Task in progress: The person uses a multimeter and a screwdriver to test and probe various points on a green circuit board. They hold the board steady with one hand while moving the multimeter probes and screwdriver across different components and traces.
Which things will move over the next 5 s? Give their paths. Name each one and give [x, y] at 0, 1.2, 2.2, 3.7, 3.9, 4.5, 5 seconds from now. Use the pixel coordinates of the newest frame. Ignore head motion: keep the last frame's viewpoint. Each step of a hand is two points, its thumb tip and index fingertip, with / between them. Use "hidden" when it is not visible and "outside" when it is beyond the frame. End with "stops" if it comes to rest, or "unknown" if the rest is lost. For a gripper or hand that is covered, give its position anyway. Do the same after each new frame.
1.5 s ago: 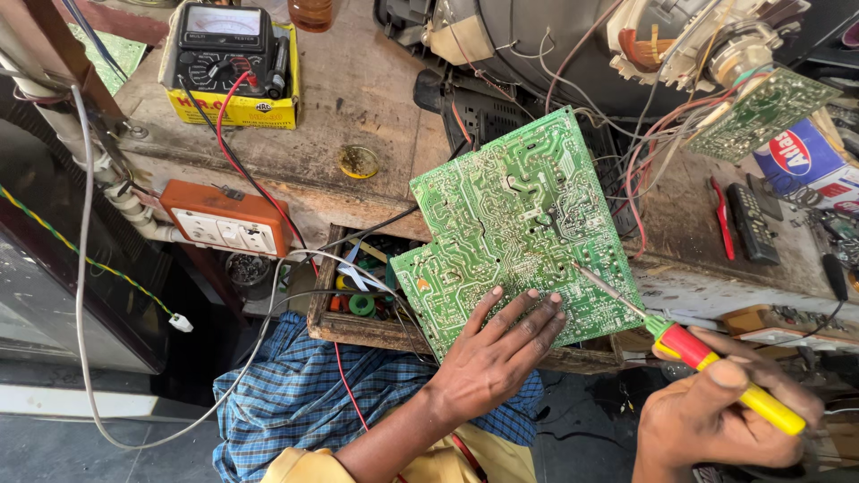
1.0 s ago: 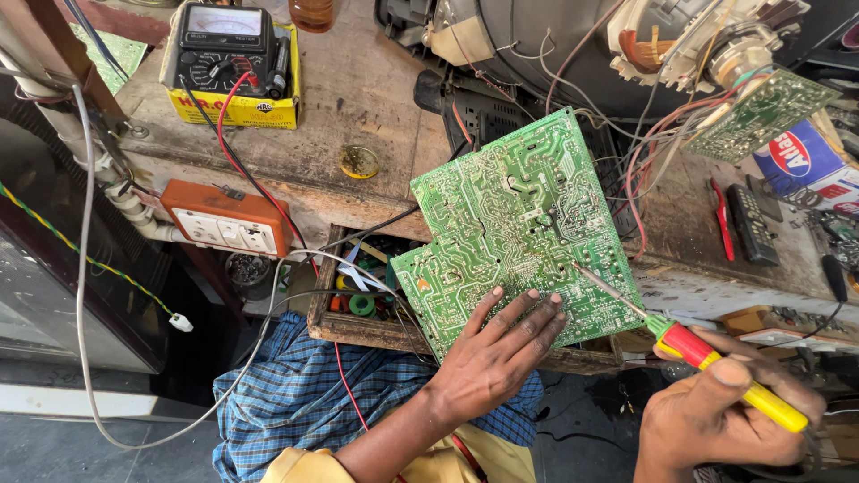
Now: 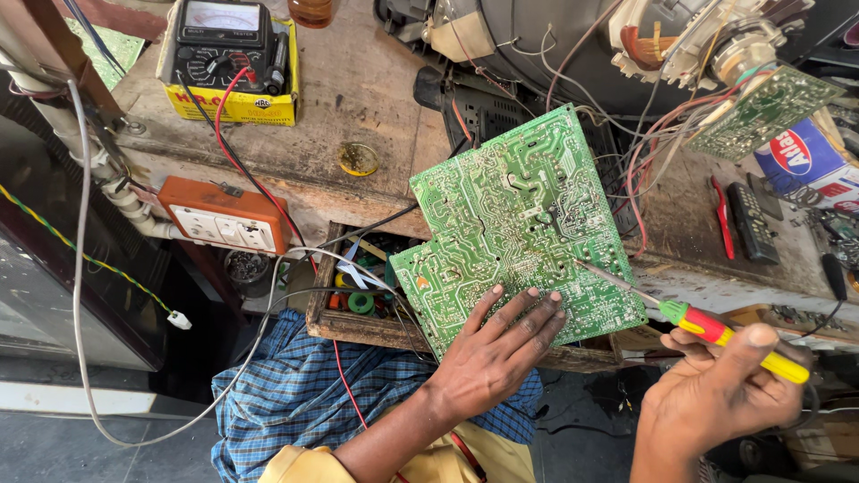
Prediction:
soldering iron with yellow, red and green handle: [699, 323] [694, 329] [681, 324] [672, 321] [675, 322] [671, 322] [679, 342]
right hand: [760, 332]/[739, 334] [750, 351]/[720, 351] [736, 335]/[710, 345] [728, 333]/[704, 348] [730, 335]/[711, 345] [726, 335]/[699, 349] [718, 368]/[731, 368]

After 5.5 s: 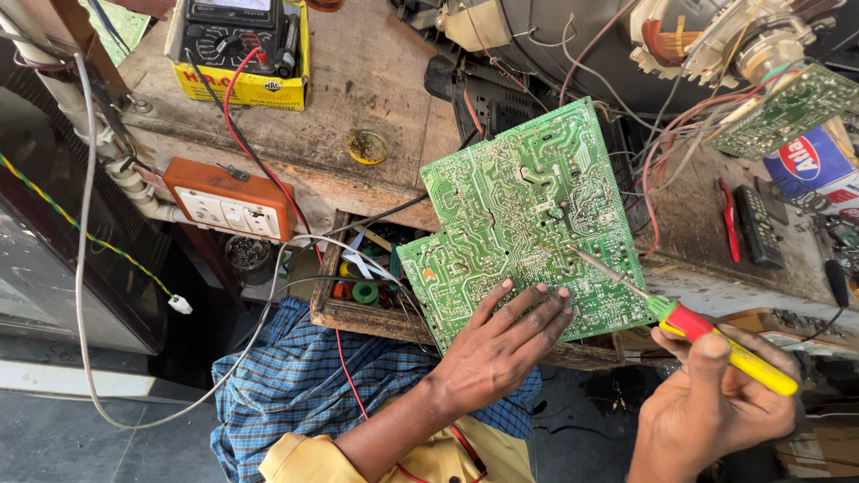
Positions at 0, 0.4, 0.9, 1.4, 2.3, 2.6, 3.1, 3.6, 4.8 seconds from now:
right hand: [710, 342]/[720, 339] [695, 344]/[714, 346] [697, 337]/[710, 347] [707, 321]/[714, 331] [702, 330]/[711, 343] stops

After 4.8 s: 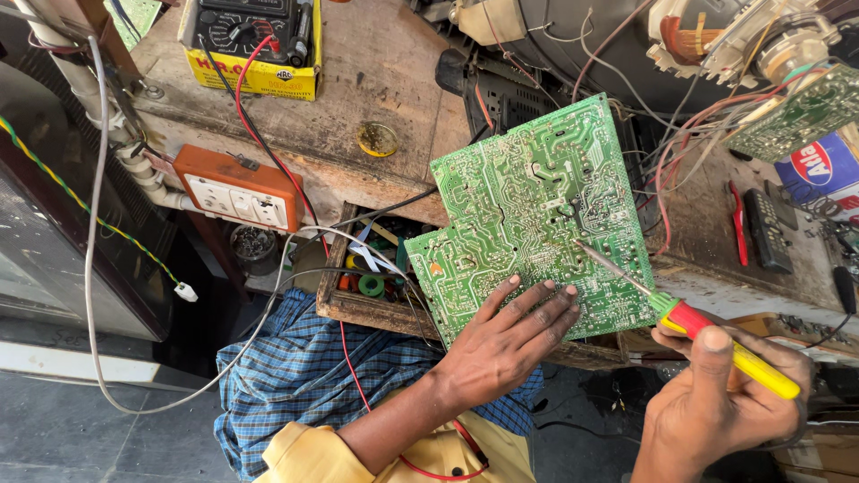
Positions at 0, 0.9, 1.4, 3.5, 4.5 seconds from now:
left hand: [548, 346]/[578, 307] [550, 346]/[578, 308] [549, 344]/[578, 308] [529, 338]/[556, 298] [541, 349]/[563, 310]
right hand: [711, 336]/[724, 347] [711, 333]/[721, 345] [712, 337]/[719, 348] [585, 314]/[595, 318] [695, 351]/[700, 359]

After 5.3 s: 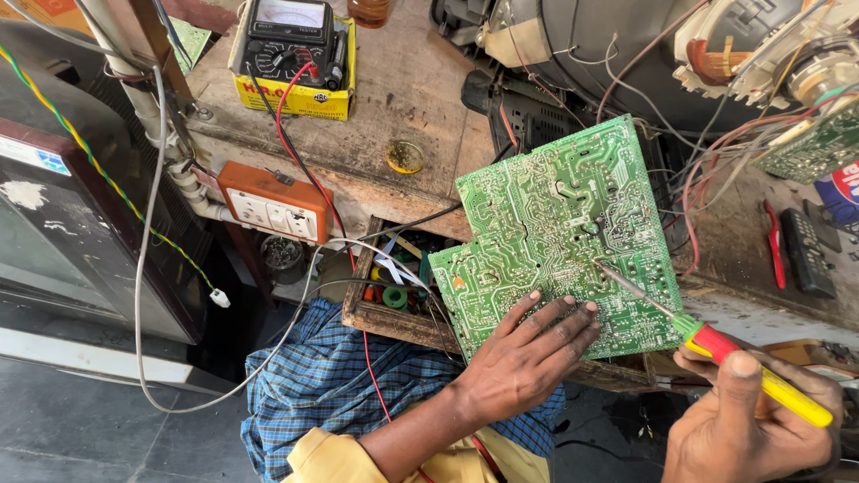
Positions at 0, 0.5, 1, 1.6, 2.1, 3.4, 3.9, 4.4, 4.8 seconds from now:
soldering iron with yellow, red and green handle: [713, 343] [713, 335] [709, 335] [709, 333] [707, 334] [710, 336] [701, 338] [699, 338] [689, 342]
right hand: [739, 369]/[743, 380] [733, 360]/[749, 369] [725, 363]/[744, 369] [725, 364]/[742, 365] [723, 360]/[736, 365] [726, 365]/[738, 376] [715, 366]/[741, 372] [713, 367]/[743, 375] [699, 369]/[730, 378]

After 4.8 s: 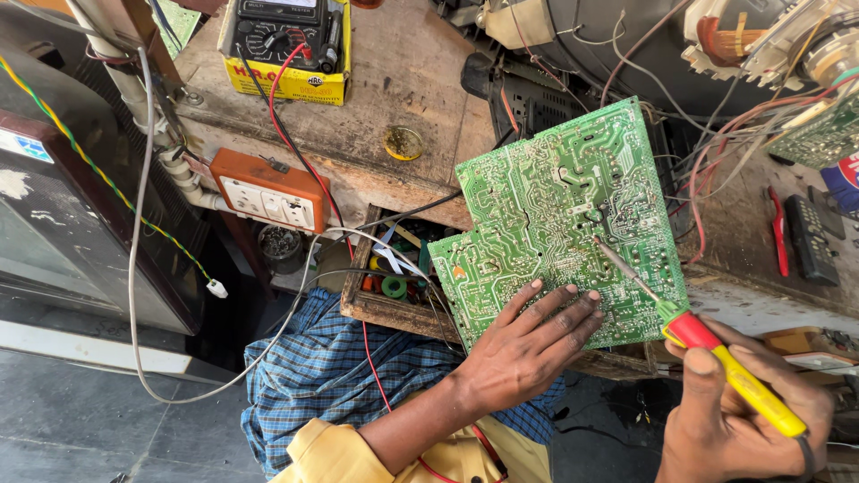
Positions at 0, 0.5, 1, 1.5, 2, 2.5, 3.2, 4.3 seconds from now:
soldering iron with yellow, red and green handle: [691, 331] [685, 332] [689, 331] [692, 331] [701, 327] [709, 319] [706, 318] [686, 323]
left hand: [571, 352]/[601, 315] [571, 352]/[601, 315] [573, 351]/[601, 315] [574, 352]/[601, 313] [570, 350]/[600, 316] [571, 349]/[601, 312] [567, 350]/[597, 313] [576, 372]/[593, 348]
right hand: [702, 359]/[733, 368] [692, 362]/[734, 367] [699, 358]/[737, 368] [703, 358]/[738, 368] [719, 353]/[750, 357] [728, 349]/[741, 351] [725, 339]/[709, 337] [710, 359]/[697, 355]

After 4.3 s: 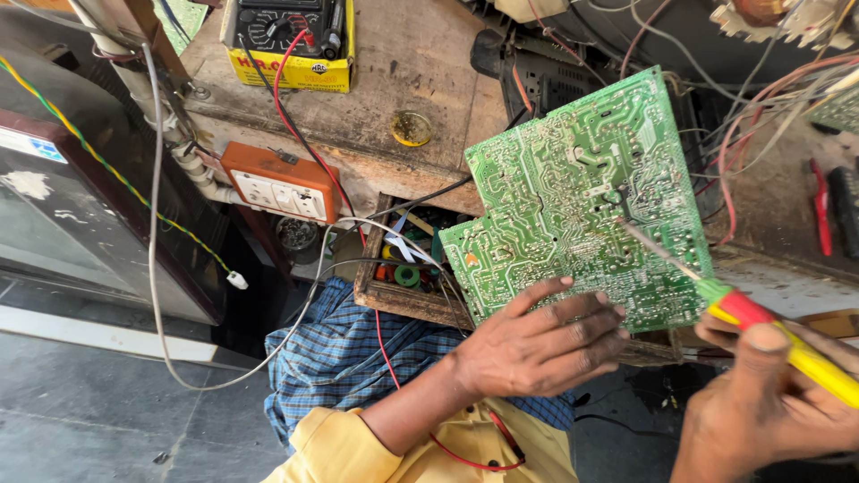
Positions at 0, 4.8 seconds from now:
red multimeter probe: [505, 432] [477, 285]
left hand: [611, 360]/[630, 335] [494, 227]/[513, 207]

